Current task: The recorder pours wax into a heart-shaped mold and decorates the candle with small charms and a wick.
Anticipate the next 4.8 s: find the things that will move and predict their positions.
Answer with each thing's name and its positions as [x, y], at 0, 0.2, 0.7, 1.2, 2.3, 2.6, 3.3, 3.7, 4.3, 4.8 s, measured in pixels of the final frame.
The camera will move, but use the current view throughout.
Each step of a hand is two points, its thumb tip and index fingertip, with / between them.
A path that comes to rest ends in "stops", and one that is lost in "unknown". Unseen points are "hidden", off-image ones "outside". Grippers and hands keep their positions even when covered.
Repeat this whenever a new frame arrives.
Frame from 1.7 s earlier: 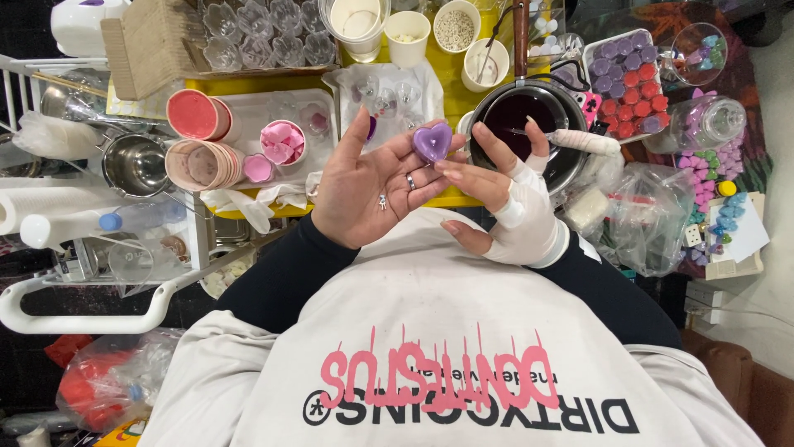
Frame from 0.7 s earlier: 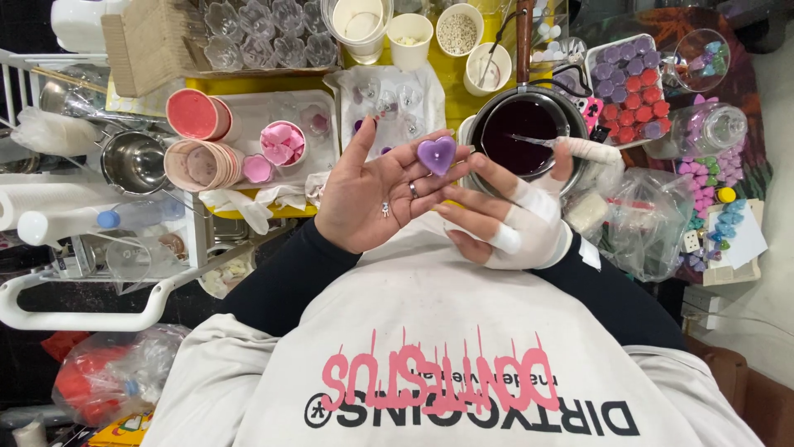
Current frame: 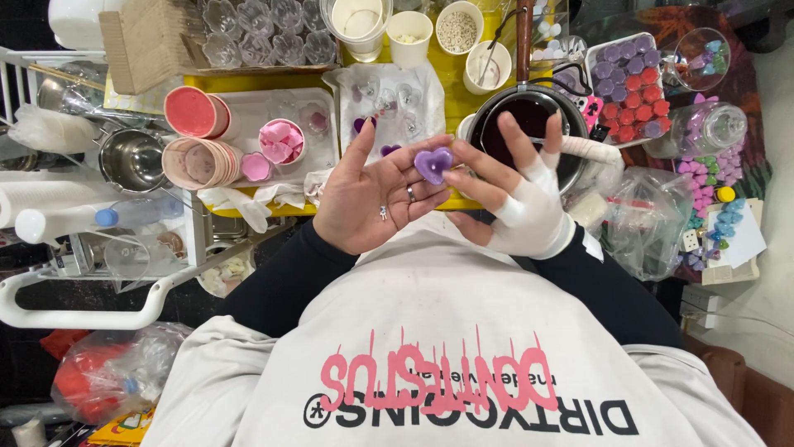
lavender heart-shaped candle: [433, 164] [429, 165] [436, 177] [430, 168] [427, 171] [426, 167] [395, 183] [375, 187] [413, 175] [447, 172]
silver Gemini-symbol charm: [383, 215] [382, 215] [383, 220] [380, 216] [379, 218] [380, 216] [367, 234] [354, 243] [383, 229] [408, 219]
tiny bluish gem charm: [382, 209] [381, 208] [383, 213] [379, 209] [379, 211] [379, 208] [365, 228] [352, 237] [381, 224] [408, 214]
left hand: [363, 120]/[448, 138] [359, 120]/[443, 138] [369, 124]/[453, 152] [362, 119]/[447, 143] [360, 123]/[445, 148] [362, 121]/[442, 141] [336, 156]/[409, 161] [310, 169]/[386, 165] [353, 148]/[426, 155] [398, 134]/[462, 154]
right hand: [450, 209]/[453, 172] [444, 205]/[448, 164] [453, 201]/[470, 152] [479, 228]/[485, 195] [450, 232]/[456, 185] [488, 201]/[492, 196] [574, 4]/outside outside [639, 142]/[630, 106] [555, 170]/[685, 145]

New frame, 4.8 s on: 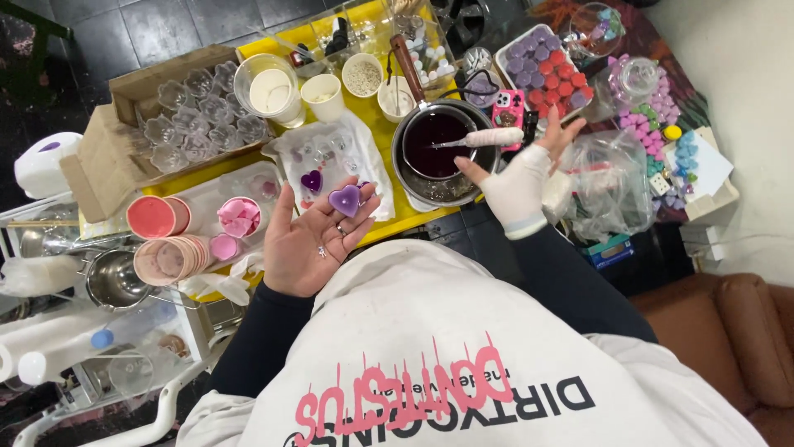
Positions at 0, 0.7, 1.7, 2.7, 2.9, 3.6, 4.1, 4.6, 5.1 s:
lavender heart-shaped candle: [345, 200] [337, 205] [330, 210] [319, 212] [314, 214] [324, 202] [363, 178] [353, 185] [320, 191]
small steel scissors: hidden hidden hidden hidden hidden outside [516, 117] [393, 255] [339, 268]
silver Gemini-symbol charm: [323, 253] [314, 260] [311, 265] [305, 268] [302, 269] [311, 259] [326, 239] [312, 254] [286, 269]
tiny bluish gem charm: [320, 248] [313, 254] [309, 260] [303, 263] [300, 265] [308, 255] [325, 232] [311, 247] [284, 260]
left hand: [283, 182]/[356, 179] [275, 189]/[347, 183] [268, 196]/[341, 187] [260, 203]/[328, 187] [251, 210]/[321, 189] [259, 196]/[330, 178] [279, 149]/[377, 152] [248, 156]/[365, 157] [201, 176]/[331, 164]
right hand: [459, 165]/[556, 108] [465, 169]/[549, 86] [536, 193]/[510, 138] [450, 20]/[453, 6] [417, 22]/[424, 3] outside [562, 87]/[508, 99] [433, 281]/[421, 255] [372, 305]/[360, 273]

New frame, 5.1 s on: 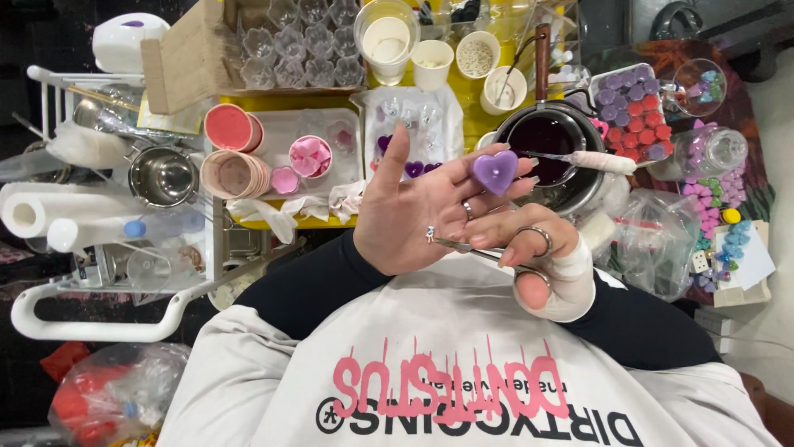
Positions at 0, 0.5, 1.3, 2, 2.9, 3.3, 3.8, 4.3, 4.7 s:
lavender heart-shaped candle: [495, 173] [503, 171] [499, 160] [493, 150] [491, 148] [485, 141] [496, 159] stops
small steel scissors: [496, 255] [497, 249] [487, 273] [513, 247] [494, 268] [453, 266] [513, 242] [513, 249] [516, 249]
silver Gemini-symbol charm: [429, 237] [436, 239] [440, 231] [444, 225] [464, 210] [447, 211] [447, 224] stops
tiny bluish gem charm: [431, 228] [435, 231] [440, 224] [438, 219] [437, 217] [435, 213] [436, 222] stops
left hand: [389, 121]/[506, 148] [398, 126]/[514, 147] [404, 121]/[509, 134] [394, 117]/[508, 123] [396, 116]/[505, 122] [388, 113]/[503, 118] [397, 119]/[510, 130] stops
right hand: [530, 301]/[516, 266] [520, 288]/[512, 257] [506, 340]/[496, 286] [551, 292]/[531, 255] [505, 343]/[512, 301] [467, 293]/[465, 309] [560, 281]/[535, 248] [558, 292]/[532, 257] [564, 293]/[534, 257]

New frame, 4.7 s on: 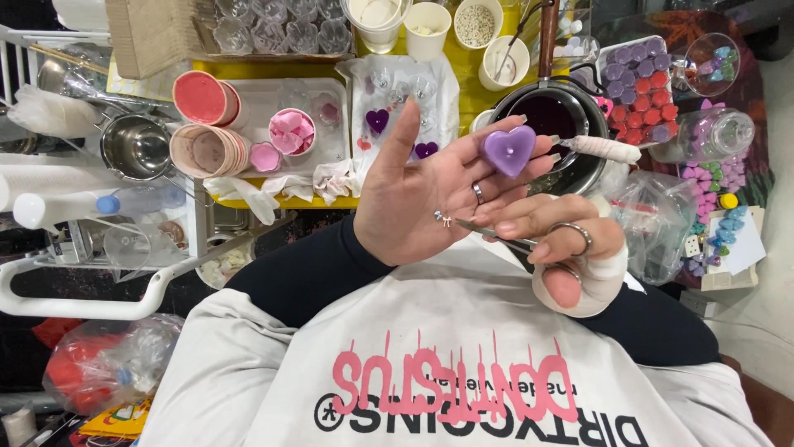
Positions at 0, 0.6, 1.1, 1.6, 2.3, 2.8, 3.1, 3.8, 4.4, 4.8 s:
lavender heart-shaped candle: [510, 150] [514, 151] [518, 150] [519, 148] [519, 150] [514, 153] [514, 152] [516, 154] [517, 153] [497, 172]
small steel scissors: [524, 246] [513, 247] [520, 240] [521, 246] [522, 240] [563, 244] [524, 241] [519, 237] [529, 234] [633, 235]
silver Gemini-symbol charm: [447, 221] [449, 221] [452, 220] [452, 219] [452, 218] [450, 221] [450, 221] [451, 222] [454, 224] [527, 202]
tiny bluish gem charm: [438, 215] [441, 215] [444, 214] [445, 214] [445, 214] [441, 216] [442, 216] [443, 217] [441, 218] [426, 228]
left hand: [403, 96]/[526, 117] [408, 99]/[528, 119] [411, 96]/[532, 117] [411, 96]/[534, 116] [411, 97]/[534, 118] [410, 102]/[530, 122] [408, 102]/[529, 121] [410, 105]/[526, 127] [408, 103]/[529, 122] [406, 118]/[512, 139]
right hand: [573, 296]/[543, 255] [535, 298]/[529, 252] [550, 283]/[532, 250] [548, 301]/[535, 249] [557, 284]/[535, 254] [619, 284]/[570, 249] [572, 292]/[547, 245] [558, 278]/[532, 250] [581, 270]/[547, 248] [706, 286]/[647, 242]

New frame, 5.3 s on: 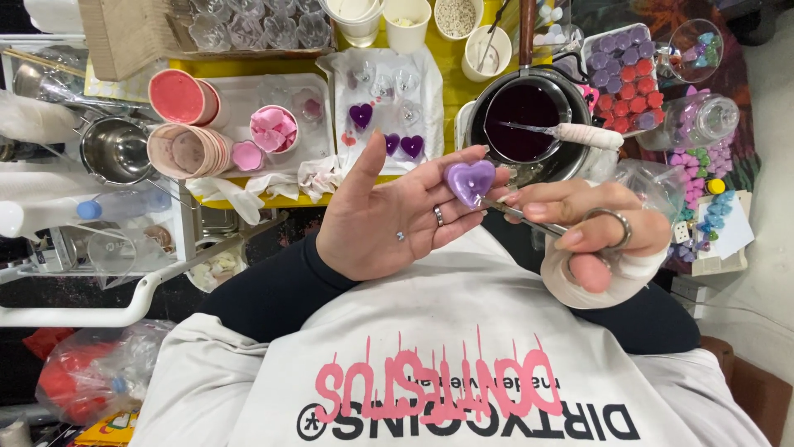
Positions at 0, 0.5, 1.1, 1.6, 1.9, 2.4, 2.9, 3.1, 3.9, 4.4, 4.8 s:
right hand: [593, 277]/[567, 234] [578, 282]/[558, 244] [587, 283]/[561, 242] [583, 286]/[563, 244] [581, 283]/[565, 241] [583, 289]/[570, 236] [601, 292]/[578, 241] [590, 289]/[573, 238] stops

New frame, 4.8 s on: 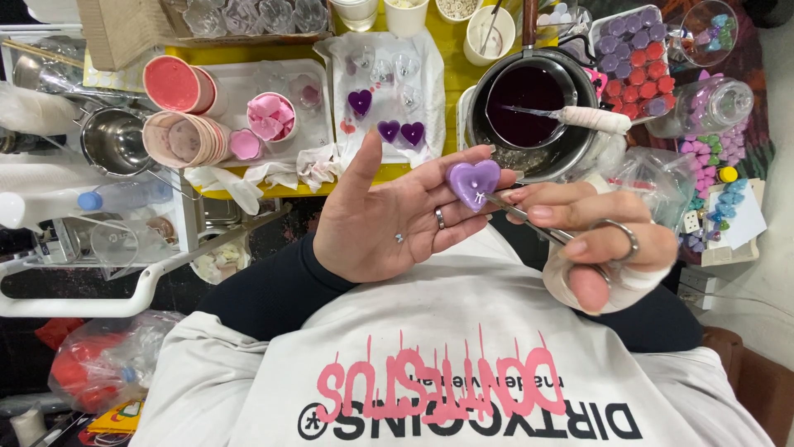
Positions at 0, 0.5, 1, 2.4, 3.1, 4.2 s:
lavender heart-shaped candle: [475, 183] [472, 179] [474, 163] [478, 157] stops
small steel scissors: [562, 238] [555, 269] [479, 267] [466, 269] [519, 243] [496, 247]
silver Gemini-symbol charm: [479, 196] [476, 193] [481, 176] [485, 171] [485, 170] [486, 176]
tiny bluish gem charm: [399, 237] [401, 233] [408, 223] [419, 220] [433, 208] [419, 215]
left hand: [365, 123]/[491, 151] [367, 121]/[490, 145] [360, 109]/[493, 129] [358, 107]/[494, 120] [356, 106]/[492, 118] [362, 112]/[497, 123]
right hand: [593, 293]/[576, 244] [625, 331]/[576, 265] [519, 329]/[491, 273] [497, 339]/[483, 280] [548, 311]/[537, 254] [512, 307]/[501, 260]

